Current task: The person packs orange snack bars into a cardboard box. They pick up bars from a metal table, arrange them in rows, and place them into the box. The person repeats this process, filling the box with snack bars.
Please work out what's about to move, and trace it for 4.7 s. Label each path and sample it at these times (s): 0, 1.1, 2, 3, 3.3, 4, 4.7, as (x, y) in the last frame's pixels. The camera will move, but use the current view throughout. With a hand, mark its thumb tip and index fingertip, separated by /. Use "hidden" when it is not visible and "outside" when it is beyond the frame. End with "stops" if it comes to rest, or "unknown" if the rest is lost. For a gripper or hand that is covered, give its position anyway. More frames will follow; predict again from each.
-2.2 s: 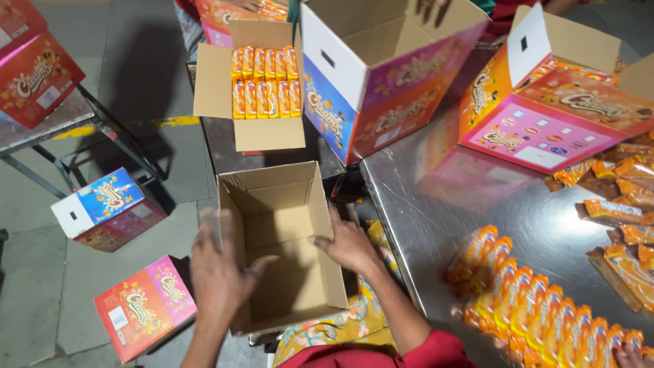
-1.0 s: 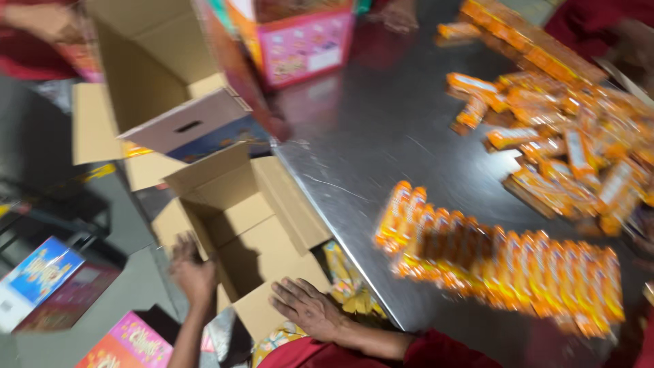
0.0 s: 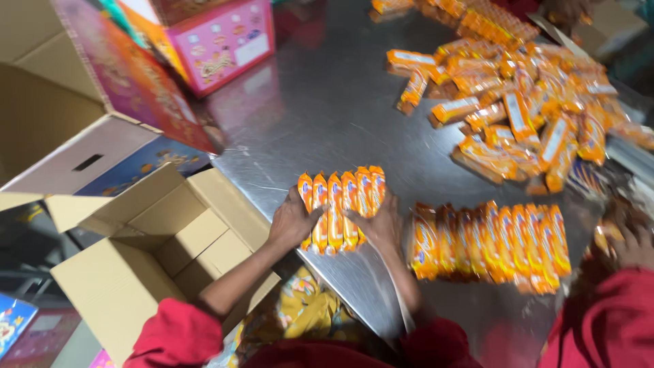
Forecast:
bunch of orange snack bars: (340, 210) (207, 264) (209, 277) (221, 271) (223, 275) (209, 280) (209, 280)
bunch of orange snack bars: (450, 241) (450, 241) (450, 241) (450, 241) (450, 241) (384, 240) (343, 197)
left hand: (329, 207)/(298, 185) (210, 264)/(186, 247) (239, 266)/(238, 257) (239, 265)/(235, 249) (232, 267)/(231, 250) (316, 235)/(305, 212) (307, 213)/(267, 189)
right hand: (343, 216)/(386, 187) (312, 213)/(321, 192) (190, 235)/(168, 212) (240, 246)/(230, 239) (229, 238)/(232, 235) (400, 225)/(425, 223) (336, 213)/(360, 185)

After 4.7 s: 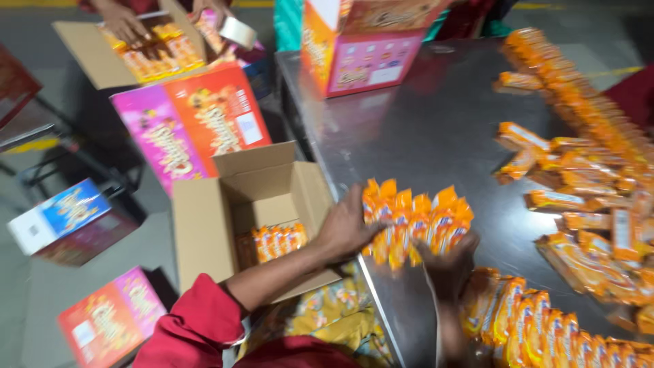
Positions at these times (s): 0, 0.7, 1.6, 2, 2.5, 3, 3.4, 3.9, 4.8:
bunch of orange snack bars: (414, 225) (250, 199) (255, 191) stops
bunch of orange snack bars: (511, 317) (511, 317) (511, 317) (421, 270) (413, 253) (263, 219) (261, 241) (274, 251) (265, 239)
left hand: (387, 224)/(357, 188) (221, 210)/(216, 183) (249, 219)/(252, 217) (369, 263)/(358, 222) (400, 230)/(375, 211) (231, 219)/(217, 209) (257, 235)/(251, 222) (259, 237)/(260, 230) (252, 216)/(252, 214)
right hand: (409, 236)/(442, 220) (273, 196)/(272, 170) (302, 228)/(309, 203) (446, 271)/(470, 270) (432, 259)/(441, 250) (296, 222)/(314, 191) (264, 225)/(259, 202) (274, 234)/(277, 224) (274, 247)/(273, 240)

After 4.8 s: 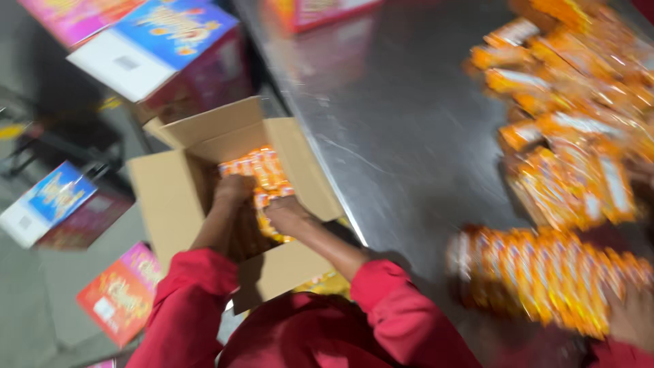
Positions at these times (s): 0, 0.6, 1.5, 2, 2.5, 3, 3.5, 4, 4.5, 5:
bunch of orange snack bars: (506, 271) (499, 277) (255, 153) (241, 168) (245, 168) (252, 178) (245, 173) stops
bunch of orange snack bars: hidden hidden hidden hidden hidden (539, 286) (504, 280) (441, 255) (250, 208) (264, 224)
left hand: (247, 196)/(248, 195) (327, 191)/(329, 178) (232, 165)/(186, 146) (204, 178)/(188, 146) (239, 206)/(237, 191) (241, 193)/(238, 193) (272, 189)/(266, 172) (448, 244)/(419, 202) (219, 208)/(186, 193) (259, 214)/(237, 183)
right hand: (274, 226)/(273, 220) (542, 260)/(563, 267) (282, 158)/(312, 118) (264, 162)/(264, 129) (267, 197)/(244, 173) (274, 209)/(262, 190) (539, 260)/(560, 255) (455, 255)/(493, 241) (283, 196)/(292, 158) (285, 179)/(273, 178)

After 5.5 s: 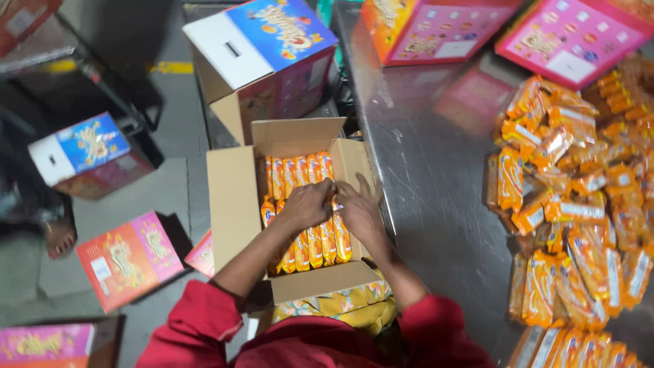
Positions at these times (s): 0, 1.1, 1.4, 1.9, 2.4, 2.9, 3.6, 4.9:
bunch of orange snack bars: (307, 237) (319, 230) stops
bunch of orange snack bars: (562, 350) (539, 340) (539, 329) (473, 293) (470, 274) (335, 159) (303, 164) (311, 168)
bunch of orange snack bars: hidden hidden hidden outside outside outside hidden (494, 291)
left hand: (325, 206)/(326, 192) (426, 234)/(431, 216) (503, 316)/(513, 281) (507, 302)/(488, 248) (475, 293)/(466, 248) (309, 175)/(274, 155) (306, 177)/(303, 150) (507, 281)/(481, 252)
right hand: (345, 211)/(339, 202) (616, 364)/(647, 366) (615, 340)/outside (531, 304)/(542, 307) (489, 302)/(540, 299) (363, 175)/(405, 142) (315, 181)/(310, 150) (534, 304)/(549, 303)

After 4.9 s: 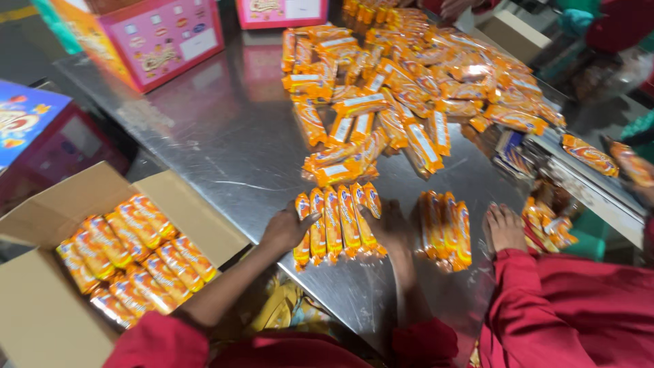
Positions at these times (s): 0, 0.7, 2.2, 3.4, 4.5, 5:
bunch of orange snack bars: (337, 222) (155, 279) (14, 176) stops
bunch of orange snack bars: hidden hidden (335, 180) (352, 198) (309, 174) (171, 239)
left hand: (321, 213)/(298, 202) (82, 304)/(44, 314) (339, 203)/(335, 173) (347, 205)/(347, 190) (237, 228)/(188, 203) (69, 261)/(29, 274)
right hand: (363, 211)/(377, 201) (145, 264)/(147, 212) (352, 206)/(365, 193) (367, 191)/(378, 175) (267, 213)/(295, 168) (134, 237)/(131, 207)

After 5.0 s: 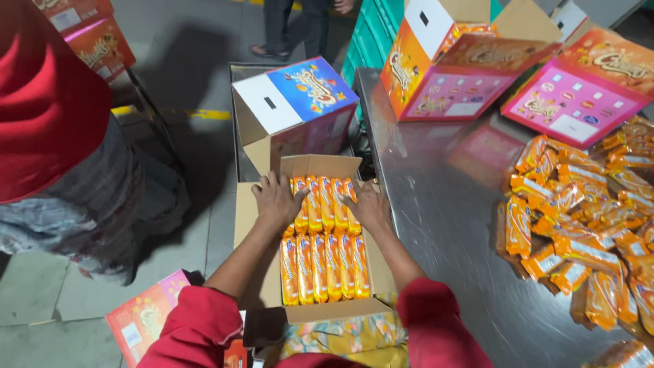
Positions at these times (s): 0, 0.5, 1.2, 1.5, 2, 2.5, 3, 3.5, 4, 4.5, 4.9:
open cardboard box: (319, 240) (321, 229) (304, 85) stops
printed Creams cardboard box: (296, 112) (299, 98) (144, 48) (244, 196) (316, 208) (321, 207) (337, 223) (343, 220) stops
bunch of orange snack bars: (324, 204) (309, 66) stops
bunch of orange snack bars: hidden hidden hidden (529, 342) (529, 342) (529, 342) (529, 342) (529, 342) (503, 289) (461, 263) (466, 251)
left hand: (307, 182)/(281, 170) (279, 108)/(279, 114) (88, 121)/(88, 128) (248, 276)/(235, 273) (254, 237)/(252, 229) (277, 221)/(281, 223) (302, 254)/(289, 213) (389, 253)/(391, 215) (499, 269)/(492, 254) (490, 261)/(459, 230) (472, 269)/(459, 219)
right hand: (340, 195)/(352, 174) (310, 313)/(302, 275) (310, 139)/(318, 109) (366, 173)/(364, 159) (377, 242)/(389, 212) (366, 244)/(372, 246) (361, 303)/(355, 283) (494, 334)/(521, 320) (544, 308)/(571, 322) (496, 274)/(526, 282) (475, 274)/(525, 272)

